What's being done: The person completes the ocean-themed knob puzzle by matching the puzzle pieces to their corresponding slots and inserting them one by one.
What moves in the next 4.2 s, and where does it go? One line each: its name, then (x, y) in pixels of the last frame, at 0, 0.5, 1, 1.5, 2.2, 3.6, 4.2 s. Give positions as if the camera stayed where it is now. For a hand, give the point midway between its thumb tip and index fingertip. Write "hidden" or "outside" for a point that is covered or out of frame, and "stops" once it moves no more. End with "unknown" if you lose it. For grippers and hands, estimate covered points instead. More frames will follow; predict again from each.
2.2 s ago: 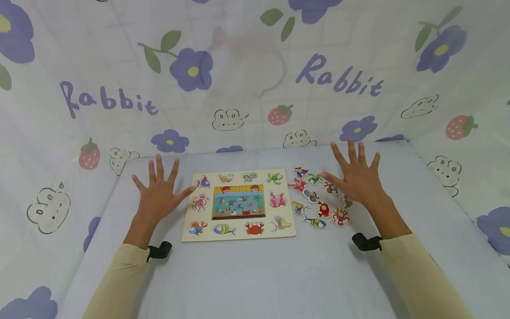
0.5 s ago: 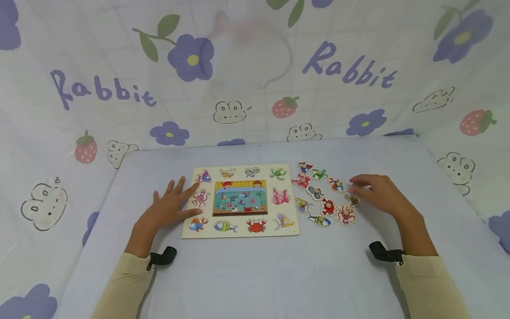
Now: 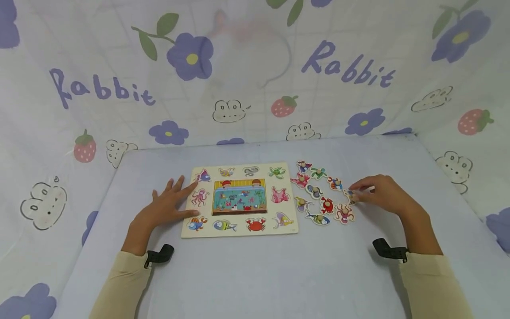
small tan shrimp puzzle piece: (351, 196) (352, 198) (352, 197) (351, 196) (355, 195) (326, 185) (298, 182)
right hand: (347, 190) (348, 194) (348, 192) (350, 193) (352, 192) (328, 185) (303, 182)

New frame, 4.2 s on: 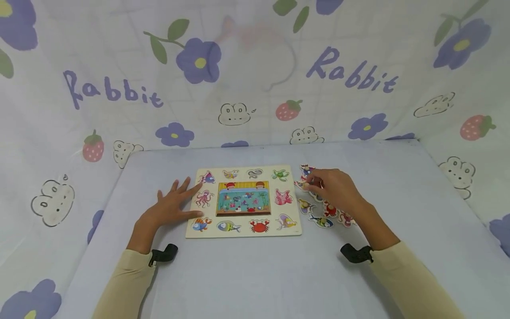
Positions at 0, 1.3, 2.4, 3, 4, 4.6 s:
small tan shrimp puzzle piece: (301, 184) (249, 178) (230, 176) stops
right hand: (306, 185) (255, 178) (238, 172) stops

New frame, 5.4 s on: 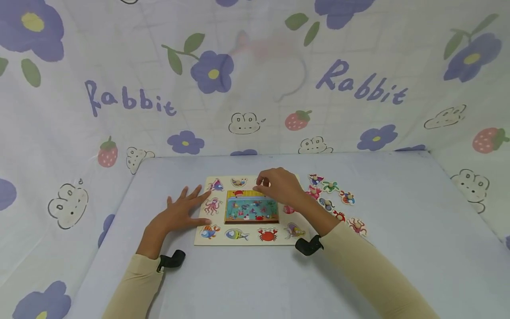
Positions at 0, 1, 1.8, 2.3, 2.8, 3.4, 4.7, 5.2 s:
right hand: (260, 186) (294, 200) (336, 208) (351, 216) (351, 221) (352, 221) (357, 220) (352, 218)

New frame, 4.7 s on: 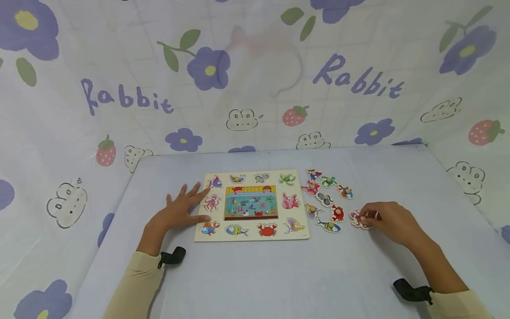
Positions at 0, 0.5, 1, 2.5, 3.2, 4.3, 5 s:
pink octopus puzzle piece: (359, 219) (355, 216) (337, 213) (271, 207) (242, 206) (214, 204) (213, 205)
right hand: (355, 214) (350, 212) (334, 210) (275, 204) (248, 203) (226, 201) (220, 199)

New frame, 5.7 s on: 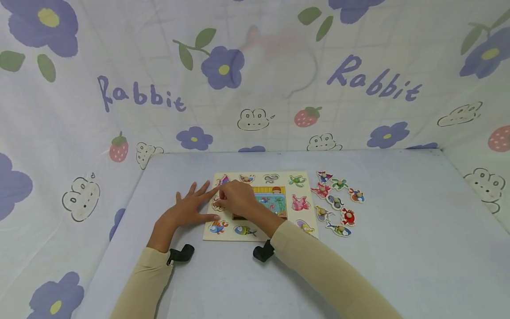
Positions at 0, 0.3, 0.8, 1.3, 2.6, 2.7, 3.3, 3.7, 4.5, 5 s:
right hand: (227, 199) (227, 199) (229, 199) (245, 200) (311, 194) (314, 193) (321, 200) (320, 207) stops

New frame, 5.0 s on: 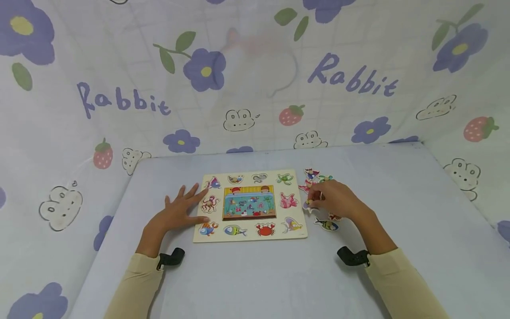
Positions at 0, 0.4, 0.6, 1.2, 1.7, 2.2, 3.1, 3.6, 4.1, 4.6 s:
yellow and purple angelfish puzzle piece: (309, 208) (304, 210) (300, 211) (292, 221) stops
right hand: (309, 201) (306, 203) (303, 204) (295, 215) (294, 218) (293, 218) (293, 220) (293, 220) (294, 211) (307, 205)

